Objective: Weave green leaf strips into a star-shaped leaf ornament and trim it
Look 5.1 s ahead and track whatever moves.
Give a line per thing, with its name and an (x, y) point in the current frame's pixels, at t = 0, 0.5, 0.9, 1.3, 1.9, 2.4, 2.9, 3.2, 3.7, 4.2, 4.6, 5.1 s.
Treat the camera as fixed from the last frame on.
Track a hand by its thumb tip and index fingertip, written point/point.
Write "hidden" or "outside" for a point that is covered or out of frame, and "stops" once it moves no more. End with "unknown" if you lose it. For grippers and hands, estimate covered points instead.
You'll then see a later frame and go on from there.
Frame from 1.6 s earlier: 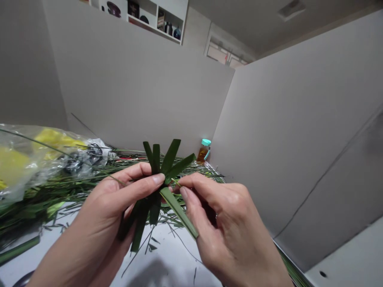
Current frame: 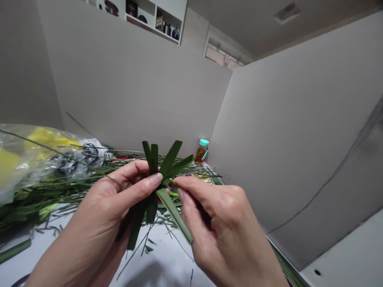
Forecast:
star-shaped woven green leaf ornament: (159, 185) (160, 185) (162, 185) (164, 186) stops
left hand: (170, 164)/(157, 156) (174, 180)/(156, 168) (175, 178)/(161, 168) (171, 179)/(162, 172) (175, 179)/(166, 171) (175, 169)/(166, 157) (181, 177)/(165, 167) (177, 178)/(159, 168) (180, 177)/(162, 162) (187, 181)/(164, 167) (181, 181)/(165, 171) (180, 181)/(161, 166)
right hand: (182, 196)/(169, 206) (184, 197)/(172, 214) (186, 197)/(172, 210) (186, 204)/(175, 217) (186, 192)/(177, 206) (186, 195)/(173, 209) (190, 198)/(177, 212) (191, 200)/(172, 210) (191, 203)/(176, 219) (193, 206)/(177, 216) (191, 204)/(174, 213) (192, 197)/(179, 213)

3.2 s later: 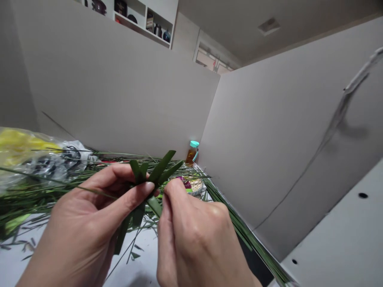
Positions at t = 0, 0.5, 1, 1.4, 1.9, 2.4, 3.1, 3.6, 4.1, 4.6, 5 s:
star-shaped woven green leaf ornament: (150, 191) (151, 192) (153, 192) (154, 192) (150, 192) (151, 193) (151, 198) (154, 195) (157, 196) (158, 197) (153, 197)
left hand: (163, 182)/(145, 172) (165, 181)/(149, 166) (171, 184)/(150, 171) (167, 184)/(152, 175) (165, 185)/(147, 171) (164, 183)/(148, 172) (161, 186)/(148, 173) (167, 182)/(153, 171) (169, 184)/(155, 171) (166, 181)/(157, 168) (159, 179)/(151, 165)
right hand: (176, 203)/(159, 214) (176, 205)/(161, 223) (178, 208)/(162, 220) (177, 207)/(160, 217) (177, 200)/(165, 216) (175, 201)/(168, 222) (178, 197)/(170, 218) (176, 201)/(169, 214) (172, 200)/(166, 199) (172, 197)/(164, 194) (174, 196)/(166, 210)

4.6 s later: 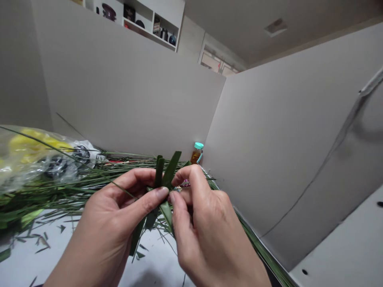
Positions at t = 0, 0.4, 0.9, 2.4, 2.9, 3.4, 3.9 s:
star-shaped woven green leaf ornament: (163, 197) (158, 196) (157, 197) (156, 201) (158, 202) (157, 201) (155, 200)
left hand: (171, 181)/(162, 168) (165, 179)/(156, 165) (170, 186)/(156, 172) (176, 189)/(159, 173) (178, 190)/(161, 172) (176, 190)/(156, 170) (166, 193)/(145, 171)
right hand: (177, 197)/(169, 194) (179, 196)/(171, 210) (181, 199)/(167, 212) (179, 199)/(164, 214) (174, 198)/(166, 204) (172, 197)/(171, 205) (177, 201)/(168, 211)

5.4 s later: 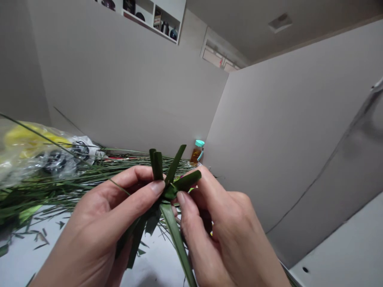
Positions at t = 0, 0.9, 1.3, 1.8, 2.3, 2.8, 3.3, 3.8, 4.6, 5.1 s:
star-shaped woven green leaf ornament: (165, 197) (166, 197) (167, 196) (169, 193) (166, 195) (169, 195) (171, 195) (167, 198) (171, 200) (171, 202)
left hand: (169, 182)/(157, 158) (175, 188)/(159, 168) (172, 187)/(158, 168) (171, 190)/(157, 173) (176, 181)/(161, 168) (181, 194)/(161, 173) (165, 192)/(148, 175) (181, 185)/(167, 171) (184, 189)/(166, 168) (185, 189)/(172, 165)
right hand: (184, 198)/(176, 208) (187, 200)/(178, 213) (190, 199)/(184, 217) (189, 199)/(179, 215) (191, 203)/(184, 225) (192, 198)/(175, 216) (190, 200)/(175, 216) (184, 193)/(186, 207) (183, 196)/(182, 205) (176, 196)/(182, 198)

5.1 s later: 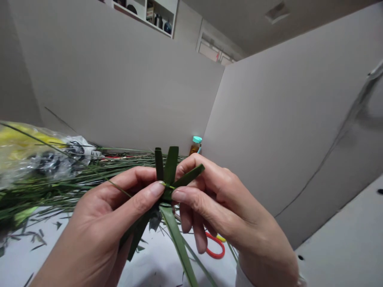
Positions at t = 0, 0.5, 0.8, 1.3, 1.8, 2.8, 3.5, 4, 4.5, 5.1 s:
star-shaped woven green leaf ornament: (165, 199) (166, 198) (165, 197) (165, 196) (167, 195) (168, 193) (168, 190) (167, 191) (168, 191) (169, 198)
left hand: (180, 184)/(166, 161) (175, 193)/(161, 172) (174, 185)/(155, 169) (176, 181)/(151, 169) (175, 187)/(157, 163) (165, 176)/(159, 162) unknown
right hand: (171, 192)/(177, 194) (175, 189)/(175, 195) (180, 188)/(179, 194) (178, 191)/(177, 198) (181, 189)/(171, 194) (181, 195)/(182, 203) (181, 194)/(172, 212) (180, 198)/(167, 211) (182, 197)/(167, 210) (183, 194)/(178, 205)

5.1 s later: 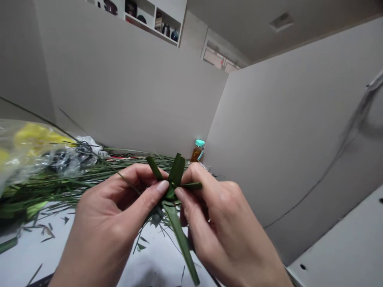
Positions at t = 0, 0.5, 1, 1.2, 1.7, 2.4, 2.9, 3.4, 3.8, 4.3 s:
star-shaped woven green leaf ornament: (169, 196) (174, 200) (175, 202) (174, 200) (175, 202) (173, 195) (169, 191) (167, 191) stops
left hand: (168, 181)/(165, 176) (174, 179)/(168, 167) (177, 185)/(171, 168) (172, 189)/(165, 173) (175, 177)/(166, 160) (171, 179)/(161, 160) (177, 165)/(163, 151) (169, 177)/(156, 165) (176, 167)/(162, 157) (173, 175)/(160, 164)
right hand: (182, 193)/(178, 203) (186, 194)/(190, 202) (176, 202)/(187, 202) (179, 194)/(185, 199) (179, 192)/(180, 190) (183, 183)/(179, 170) (176, 186)/(177, 151) (173, 183)/(177, 189) (172, 184)/(173, 190) (177, 185)/(182, 204)

